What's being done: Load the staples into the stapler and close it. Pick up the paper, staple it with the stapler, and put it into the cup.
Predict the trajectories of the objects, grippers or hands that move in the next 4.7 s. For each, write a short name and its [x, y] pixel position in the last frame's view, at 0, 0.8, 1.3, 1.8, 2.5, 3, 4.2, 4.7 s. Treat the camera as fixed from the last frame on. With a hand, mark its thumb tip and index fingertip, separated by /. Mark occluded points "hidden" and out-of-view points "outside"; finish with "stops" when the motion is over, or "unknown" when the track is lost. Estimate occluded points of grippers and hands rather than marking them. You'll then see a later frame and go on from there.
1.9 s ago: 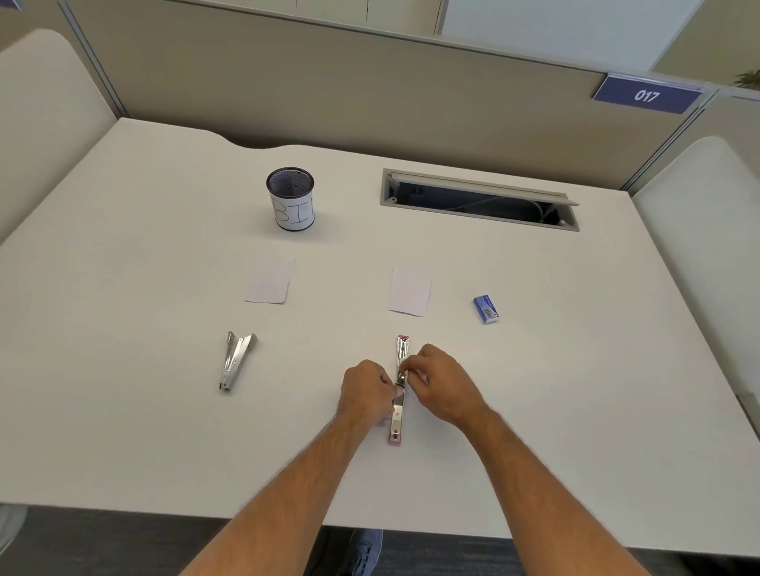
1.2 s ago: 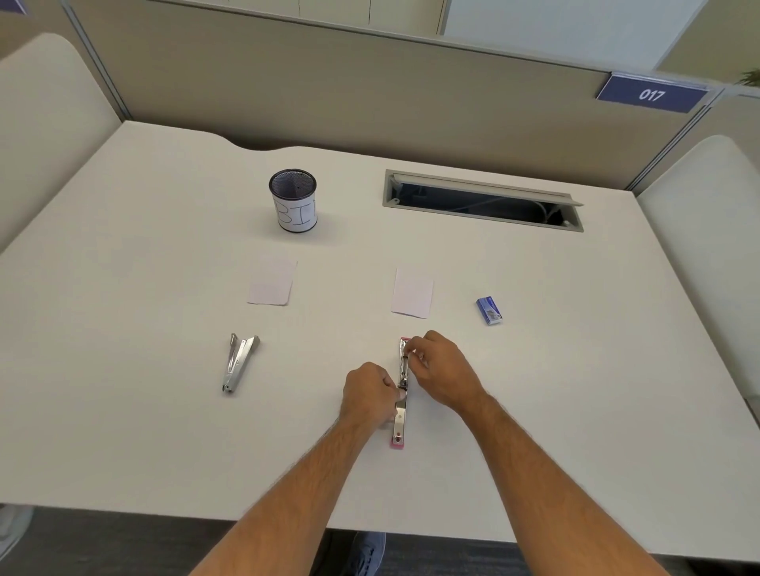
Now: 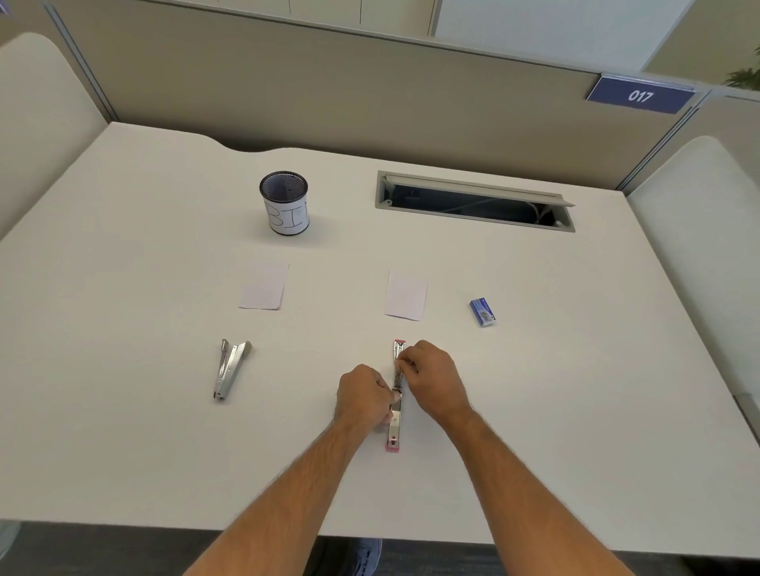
metal stapler with pink tips: [395, 395] [397, 398] [396, 400] [399, 397] [420, 337] [413, 329] [408, 337] [425, 356]
left hand: [392, 396]/[387, 401] [390, 396]/[389, 401] [395, 397]/[390, 402] [389, 398]/[396, 403] [418, 337]/[411, 329] [392, 345]/[397, 311] [391, 343]/[400, 310] [383, 311]/[375, 295]
right hand: [403, 360]/[401, 367] [404, 405]/[403, 369] [399, 357]/[413, 363] [398, 365]/[412, 367] [421, 321]/[413, 318] [412, 346]/[406, 310] [404, 350]/[400, 320] [415, 362]/[417, 344]

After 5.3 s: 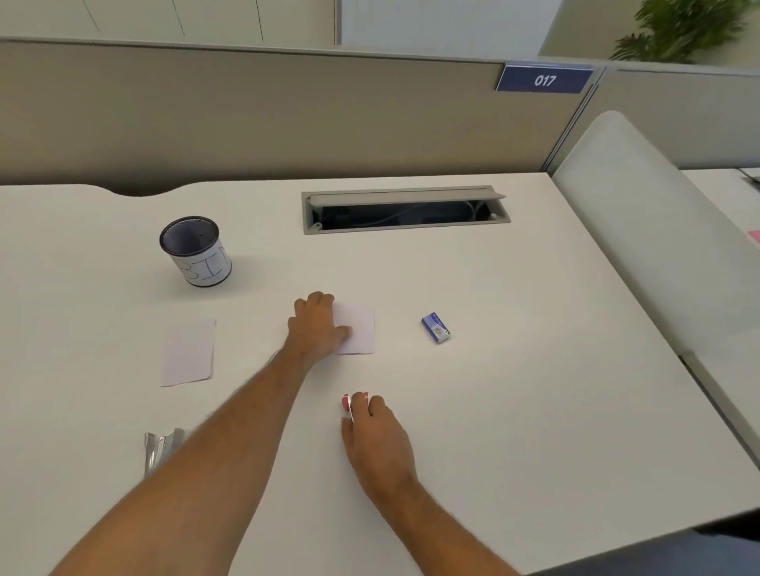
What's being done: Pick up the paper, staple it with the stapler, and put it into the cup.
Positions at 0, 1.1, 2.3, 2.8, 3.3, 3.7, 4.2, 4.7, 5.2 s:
metal stapler with pink tips: [351, 405] [354, 425] stops
small white paper: [354, 328] [355, 330] [322, 328] [329, 327] [333, 337] stops
left hand: [348, 327]/[330, 301] [350, 336]/[344, 316] [313, 322]/[304, 344] [315, 332]/[314, 339] [308, 331]/[313, 328] [311, 332]/[314, 333] [312, 333]/[310, 323] [314, 334]/[316, 322] [314, 329]/[315, 315]
right hand: [352, 414]/[351, 395] [353, 366]/[373, 360] [343, 327]/[333, 331] [346, 334]/[337, 336] [348, 342]/[344, 350] [352, 343]/[345, 348] [352, 338]/[353, 356] [351, 330]/[352, 331] [345, 339]/[345, 332]

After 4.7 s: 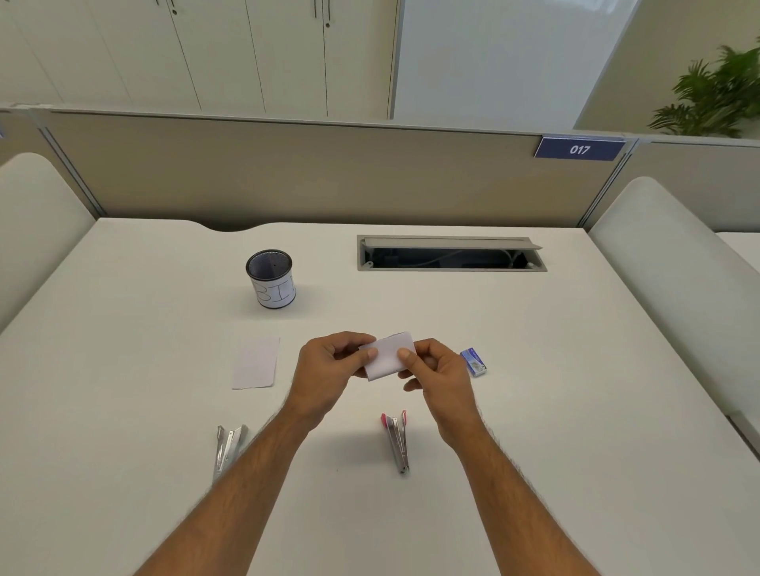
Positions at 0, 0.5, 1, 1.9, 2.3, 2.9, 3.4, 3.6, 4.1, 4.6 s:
metal stapler with pink tips: [397, 441] [397, 441] [397, 441] [397, 441] [397, 441] [394, 430] [398, 417] [397, 407] [395, 409] [393, 412]
small white paper: [387, 355] [389, 352] [391, 353] [386, 354] [385, 356] [352, 369] [352, 377] [354, 379] [367, 386] [375, 391]
left hand: [371, 351]/[373, 340] [372, 346]/[374, 334] [395, 367]/[391, 364] [385, 370]/[386, 369] [383, 367]/[379, 367] [340, 372]/[343, 377] [340, 379]/[343, 383] [343, 380]/[345, 384] [357, 384]/[361, 385] [365, 388]/[370, 385]
right hand: [403, 350]/[403, 352] [397, 357]/[396, 352] [399, 362]/[400, 357] [410, 363]/[403, 355] [416, 362]/[409, 349] [381, 423]/[409, 418] [396, 408]/[395, 402] [393, 396]/[389, 387] [390, 390]/[381, 392] [382, 390]/[378, 403]

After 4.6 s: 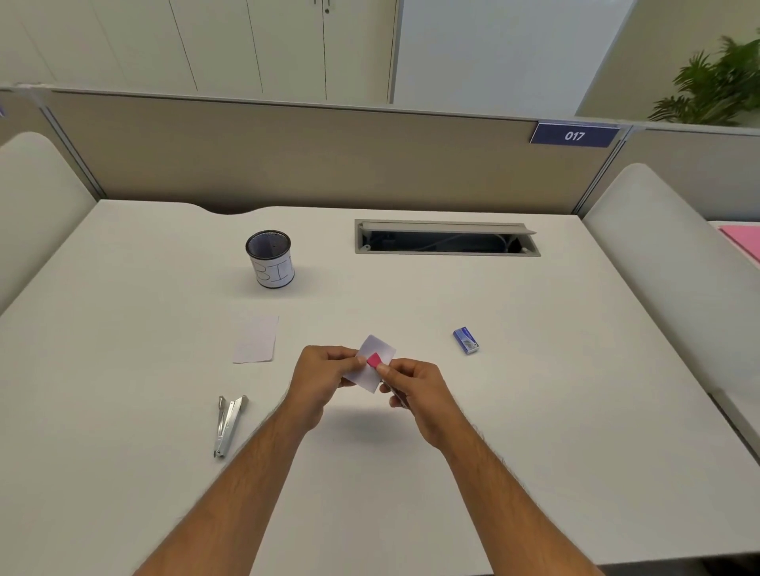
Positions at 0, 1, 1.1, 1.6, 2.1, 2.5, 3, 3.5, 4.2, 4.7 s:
metal stapler with pink tips: [386, 376] [393, 384] [393, 384] [392, 375] [392, 378] [395, 388] [384, 396] [394, 396] [391, 410] [391, 410]
small white paper: [370, 362] [378, 362] [379, 365] [379, 358] [360, 349] [360, 346] [362, 343] [362, 343] [376, 331] [386, 328]
left hand: [361, 359]/[365, 357] [382, 357]/[378, 368] [382, 360]/[376, 372] [364, 357]/[369, 361] [345, 352]/[348, 352] [345, 351]/[347, 352] [347, 347]/[350, 346] [346, 345]/[349, 345] [368, 334]/[353, 299] [369, 326]/[372, 310]
right hand: [376, 358]/[372, 373] [382, 365]/[380, 377] [383, 368]/[380, 377] [385, 355]/[380, 370] [388, 369]/[392, 366] [394, 388]/[407, 378] [385, 388]/[392, 392] [384, 385]/[399, 389] [392, 332]/[383, 334] [387, 323]/[386, 325]

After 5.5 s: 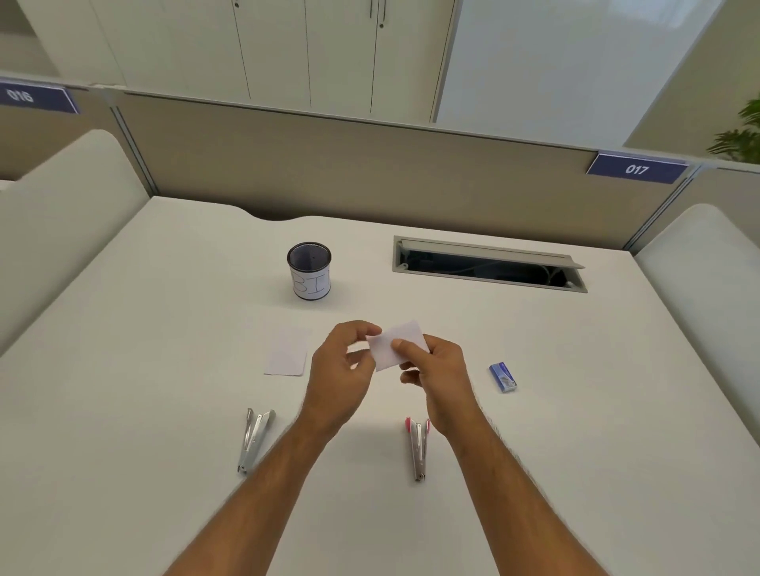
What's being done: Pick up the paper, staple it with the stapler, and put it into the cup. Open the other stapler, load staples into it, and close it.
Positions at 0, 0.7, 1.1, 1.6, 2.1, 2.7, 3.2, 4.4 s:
small white paper: [398, 344] [304, 276] [305, 240] hidden hidden hidden hidden hidden
left hand: [365, 356]/[381, 332] [295, 282]/[295, 282] [281, 288]/[285, 289] [277, 282]/[282, 280] [272, 287]/[278, 285] [302, 329]/[309, 324] [285, 381]/[291, 376] [240, 409]/[240, 396]
right hand: [399, 342]/[394, 346] [323, 283]/[328, 271] [323, 251]/[319, 247] [289, 265]/[311, 266] [294, 257]/[302, 261] [324, 345]/[323, 345] [329, 411]/[325, 410] [258, 420]/[265, 402]

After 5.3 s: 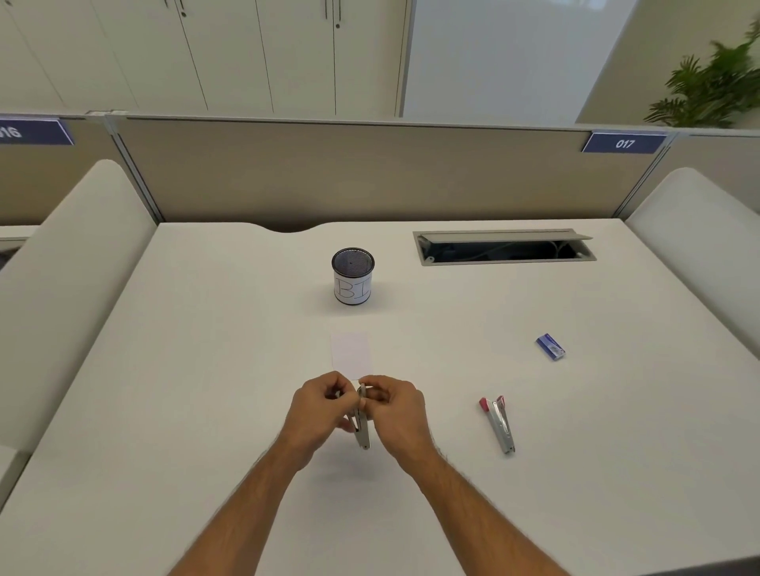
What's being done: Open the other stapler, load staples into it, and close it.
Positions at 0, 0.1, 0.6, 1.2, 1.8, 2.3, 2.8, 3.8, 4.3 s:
silver metal stapler: [361, 416] [363, 413] [366, 411] [366, 426] [365, 418] [355, 406] [337, 424] [349, 438] [349, 431]
left hand: [350, 399]/[354, 404] [355, 395]/[356, 400] [362, 396]/[359, 399] [357, 412]/[360, 415] [347, 403]/[332, 389] [358, 420]/[361, 400] [342, 393]/[353, 393] [354, 407]/[374, 429] [352, 400]/[370, 420]
right hand: [365, 405]/[360, 383] [367, 400]/[365, 378] [378, 408]/[364, 383] [370, 413]/[363, 394] [375, 396]/[377, 377] [352, 419]/[356, 402] [325, 476]/[322, 463] [377, 381]/[377, 378] [372, 391]/[366, 391]

